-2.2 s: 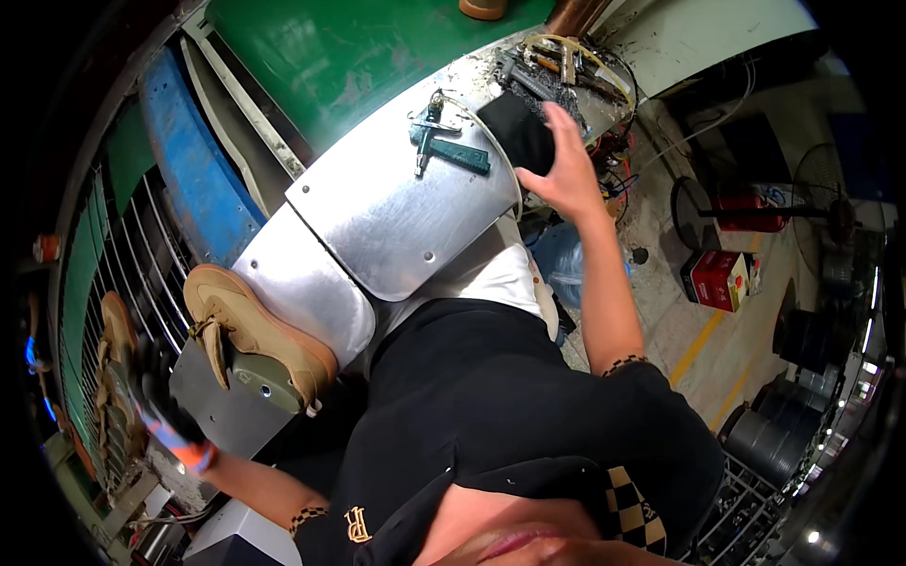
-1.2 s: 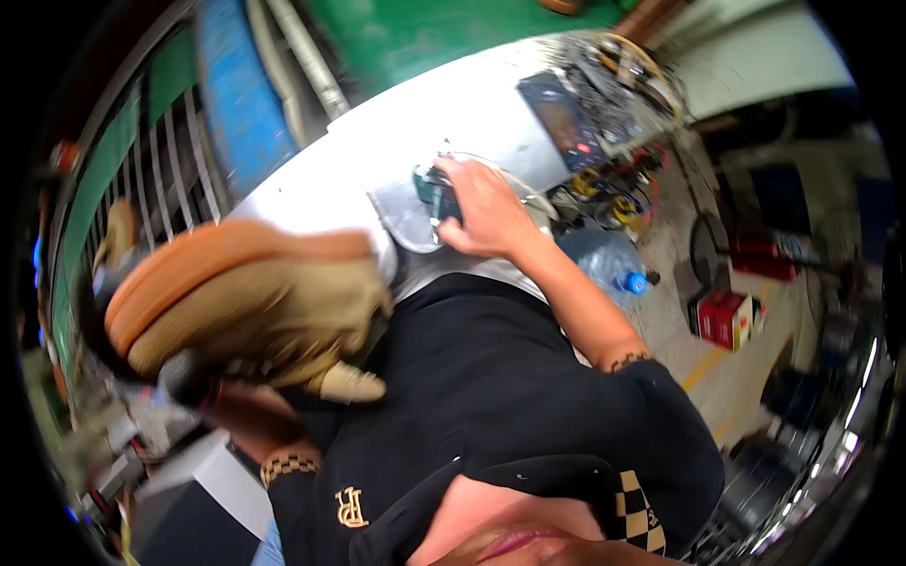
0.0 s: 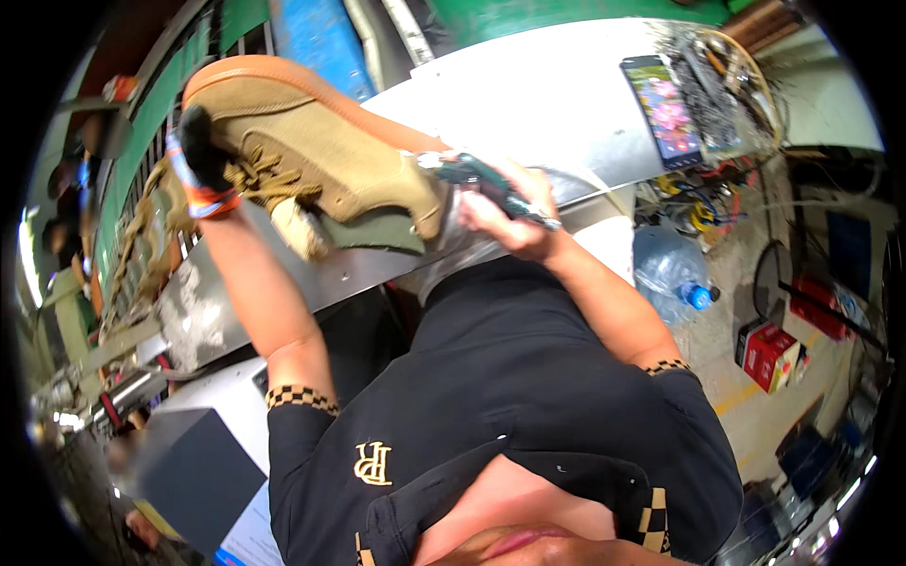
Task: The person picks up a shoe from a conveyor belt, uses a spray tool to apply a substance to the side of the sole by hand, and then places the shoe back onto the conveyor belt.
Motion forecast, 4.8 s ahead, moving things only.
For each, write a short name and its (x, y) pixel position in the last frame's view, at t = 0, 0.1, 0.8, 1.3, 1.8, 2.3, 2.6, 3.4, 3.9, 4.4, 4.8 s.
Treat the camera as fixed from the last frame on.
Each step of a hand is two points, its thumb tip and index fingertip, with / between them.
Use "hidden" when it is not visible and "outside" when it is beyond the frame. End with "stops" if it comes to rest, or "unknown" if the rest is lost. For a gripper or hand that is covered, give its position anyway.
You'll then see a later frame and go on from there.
green spray gun: (481, 181) (490, 183) (446, 188) (489, 171) (564, 194) (538, 200) (496, 120) (586, 128) (593, 115) (592, 122) (583, 129)
tan sneaker with gum sole: (319, 158) (315, 164) (325, 240) (371, 184) (394, 190) (406, 188) (382, 218) outside hidden hidden hidden
tan sneaker with gum sole: (176, 191) (176, 191) (176, 191) (176, 191) (176, 191) (176, 191) (176, 191) (176, 191) (176, 191) (201, 168) (196, 161)
left hand: (189, 116)/(200, 88) (184, 135)/(197, 114) (282, 325)/(304, 310) (369, 268)/(433, 270) (451, 207)/(535, 233) (489, 256)/(486, 201) (389, 349)/(308, 278) outside (267, 60)/(260, 27) (184, 155)/(174, 144) (170, 198)/(153, 196)
right hand: (469, 201)/(449, 162) (475, 199)/(458, 165) (428, 204)/(423, 176) (466, 185)/(458, 177) (542, 214)/(530, 194) (522, 218)/(524, 182) (469, 135)/(464, 122) (557, 154)/(559, 111) (568, 158)/(578, 113) (571, 141)/(576, 106) (561, 144)/(565, 108)

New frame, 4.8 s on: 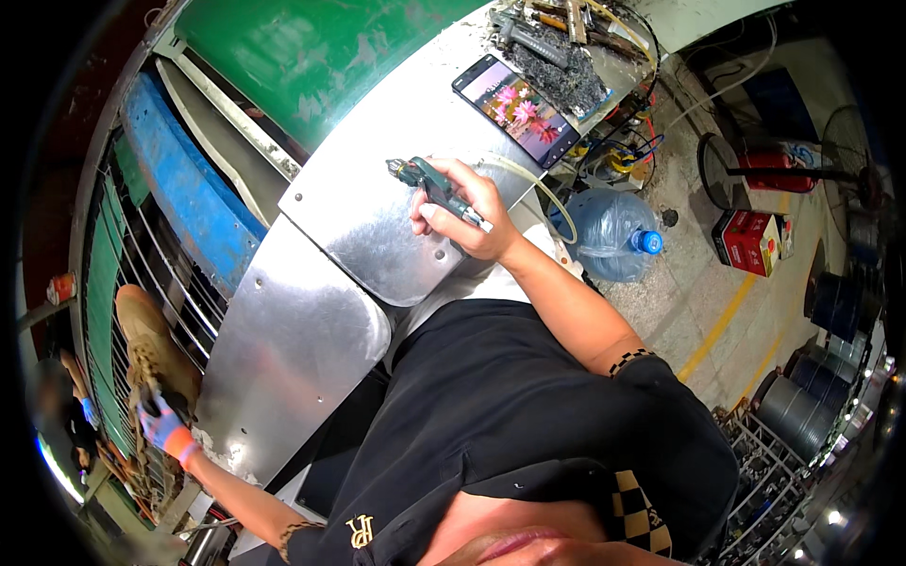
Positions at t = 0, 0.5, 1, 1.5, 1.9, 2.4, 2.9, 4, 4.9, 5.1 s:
green spray gun: (436, 190) (431, 186) (441, 225) (376, 323) (264, 296) (348, 301) (328, 298) (374, 306) (428, 211) (391, 206)
tan sneaker with gum sole: (156, 354) (240, 386) (199, 444) (229, 381) (211, 334) (226, 318) (251, 357) (288, 342) (291, 301) (291, 301)
left hand: (152, 390)/(138, 394) (286, 394)/(244, 337) (161, 490)/(138, 495) (165, 389)/(101, 339) (115, 343)/(89, 294) (111, 340)/(110, 306) (198, 421)/(194, 395) (318, 407)/(364, 371) (362, 407)/(333, 353) (232, 348)/(157, 295)
right hand: (426, 211)/(415, 172) (424, 212)/(407, 175) (436, 251)/(417, 218) (369, 360)/(305, 331) (265, 338)/(203, 300) (342, 324)/(310, 298) (318, 320)/(298, 301) (364, 329)/(342, 312) (405, 241)/(384, 218) (370, 233)/(349, 221)

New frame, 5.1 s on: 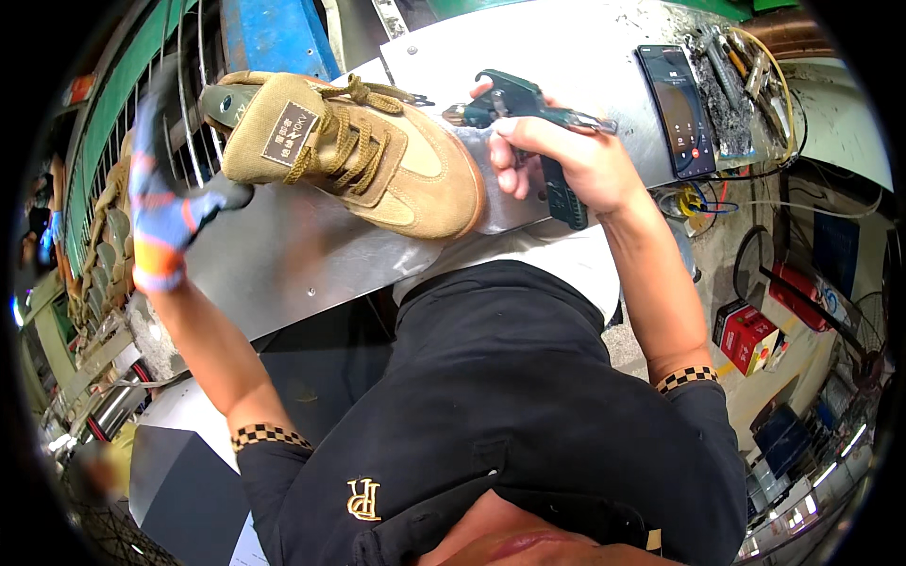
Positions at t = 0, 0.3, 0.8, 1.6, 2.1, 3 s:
green spray gun: (527, 116) (555, 159) (503, 245) (538, 73) stops
black smartphone: (677, 112) (677, 112) (677, 112) (677, 112) (683, 130) (694, 512)
tan sneaker with gum sole: (354, 153) (359, 161) (356, 207) outside outside outside
left hand: (243, 179)/(181, 73) (245, 161)/(227, 104) (304, 309)/(243, 289) outside (629, 46)/(636, 36) (612, 508)/(720, 460)
right hand: (505, 128)/(475, 103) (533, 174)/(529, 190) (484, 258)/(490, 200) (653, 216)/(672, 180) (708, 188)/(658, 178) (648, 543)/(733, 533)

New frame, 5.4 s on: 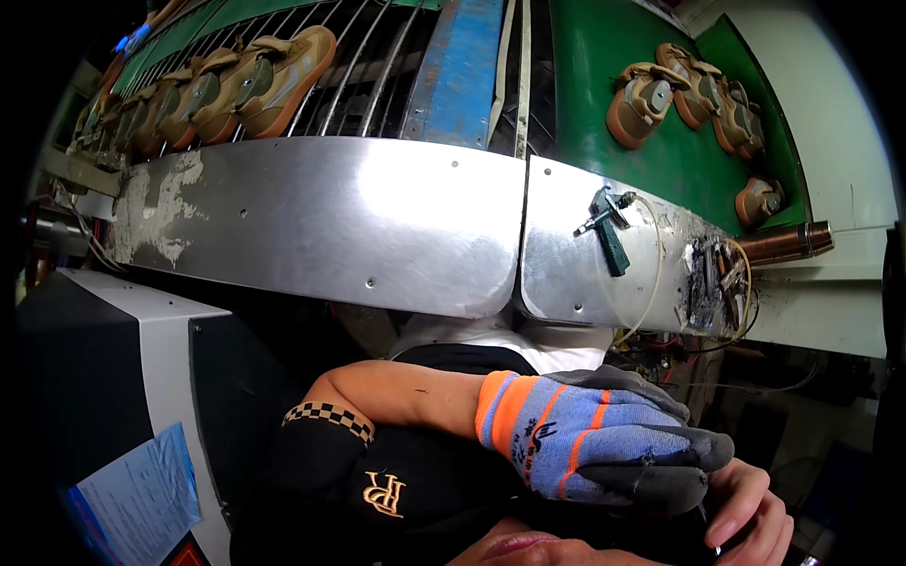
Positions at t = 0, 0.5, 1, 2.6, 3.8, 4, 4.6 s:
green spray gun: (607, 224) (607, 224) (607, 224) (636, 325) (599, 250) (570, 272) (554, 271)
black smartphone: (694, 535) (674, 554) (596, 564) (562, 559) stops
tan sneaker with gum sole: (283, 82) (283, 82) (283, 82) (402, 173) (500, 144) (468, 139) (405, 153)
left hand: (622, 514)/(674, 480) (644, 538)/(686, 507) (546, 494)/(623, 463) (434, 193)/(469, 139) (530, 26)/(537, 1) (473, 10)/(495, 1) (339, 80)/(369, 76)

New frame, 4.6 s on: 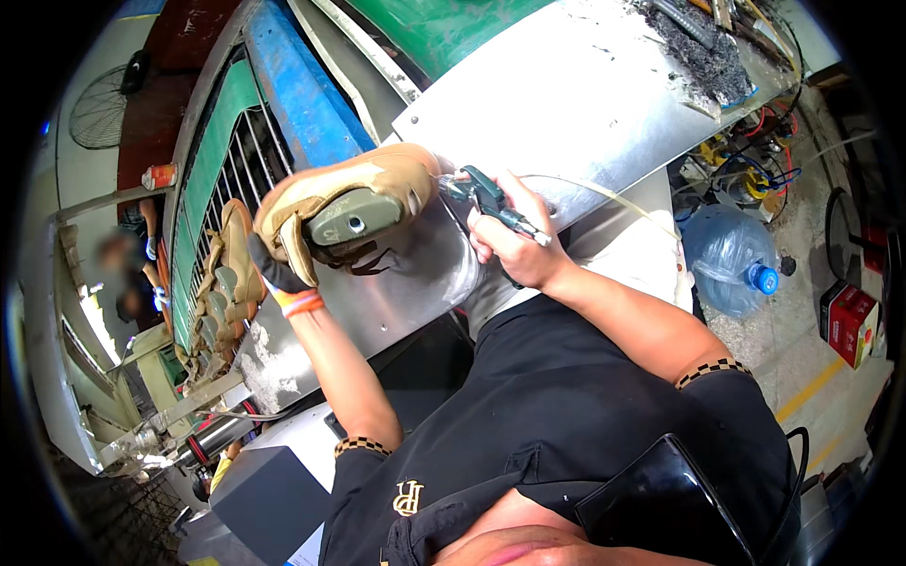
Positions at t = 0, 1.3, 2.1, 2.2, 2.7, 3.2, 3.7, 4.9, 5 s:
green spray gun: (491, 201) (528, 259) (580, 186) (568, 180) (552, 231) (534, 315) (628, 100) (633, 83) (632, 83)
tan sneaker with gum sole: (347, 205) (397, 230) (400, 237) (400, 237) (409, 251) (417, 282) (358, 60) outside outside
tan sneaker with gum sole: (236, 258) (236, 258) (236, 258) (236, 258) (236, 258) (236, 258) (236, 258) (249, 244) (287, 268)
left hand: (248, 238)/(266, 204) (417, 305)/(497, 306) (218, 356)/(209, 309) (237, 310)/(219, 261) (359, 319)/(319, 300) (411, 378)/(359, 353) (326, 138)/(302, 112) (271, 262)/(219, 248) (296, 282)/(240, 260)
right hand: (474, 220)/(458, 190) (521, 283)/(494, 244) (565, 198)/(535, 171) (557, 193)/(529, 171) (538, 246)/(525, 204) (541, 326)/(504, 283) (603, 113)/(594, 74) (626, 90)/(616, 59) (625, 91)/(615, 58)

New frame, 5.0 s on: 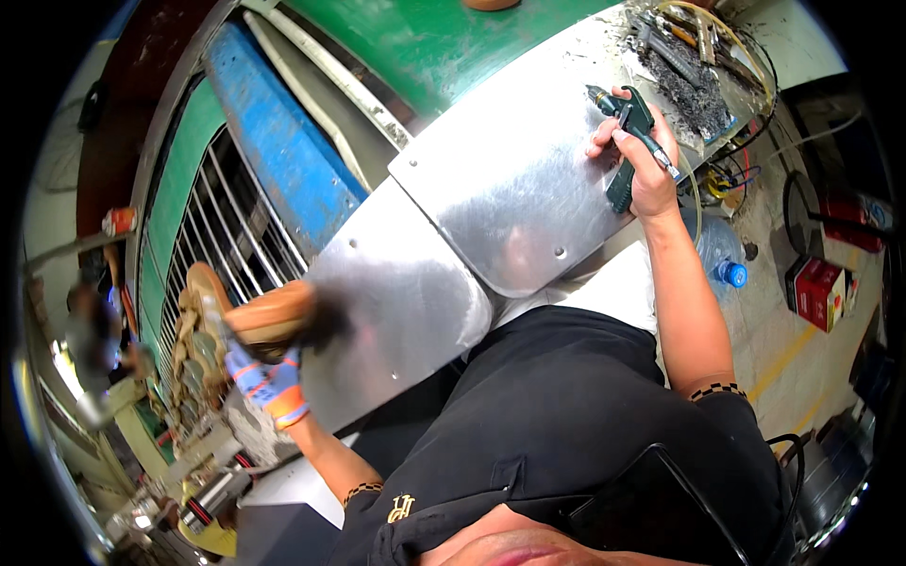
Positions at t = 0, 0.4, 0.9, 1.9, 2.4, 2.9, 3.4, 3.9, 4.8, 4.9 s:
green spray gun: (631, 127) (644, 137) (624, 209) (477, 272) (491, 252) (459, 286) (486, 283) (548, 306) (562, 256) (549, 247)
tan sneaker with gum sole: (272, 320) (313, 310) (325, 344) (319, 243) (320, 263) (364, 319) (385, 290) (401, 291) (427, 311) (414, 314)
left hand: (287, 336)/(225, 319) (332, 312)/(312, 274) (230, 402)/(176, 369) (180, 218)/(194, 163) (217, 302)/(236, 261) (358, 408)/(374, 383) (402, 378)/(450, 353) (437, 352)/(513, 339) (456, 435)/(378, 382) (421, 429)/(336, 401)
right hand: (622, 133)/(611, 98) (636, 137)/(634, 105) (615, 224)/(602, 177) (471, 284)/(435, 244) (477, 273)/(455, 243) (452, 304)/(437, 270) (479, 301)/(455, 269) (540, 323)/(512, 293) (549, 285)/(529, 247) (539, 267)/(514, 233)

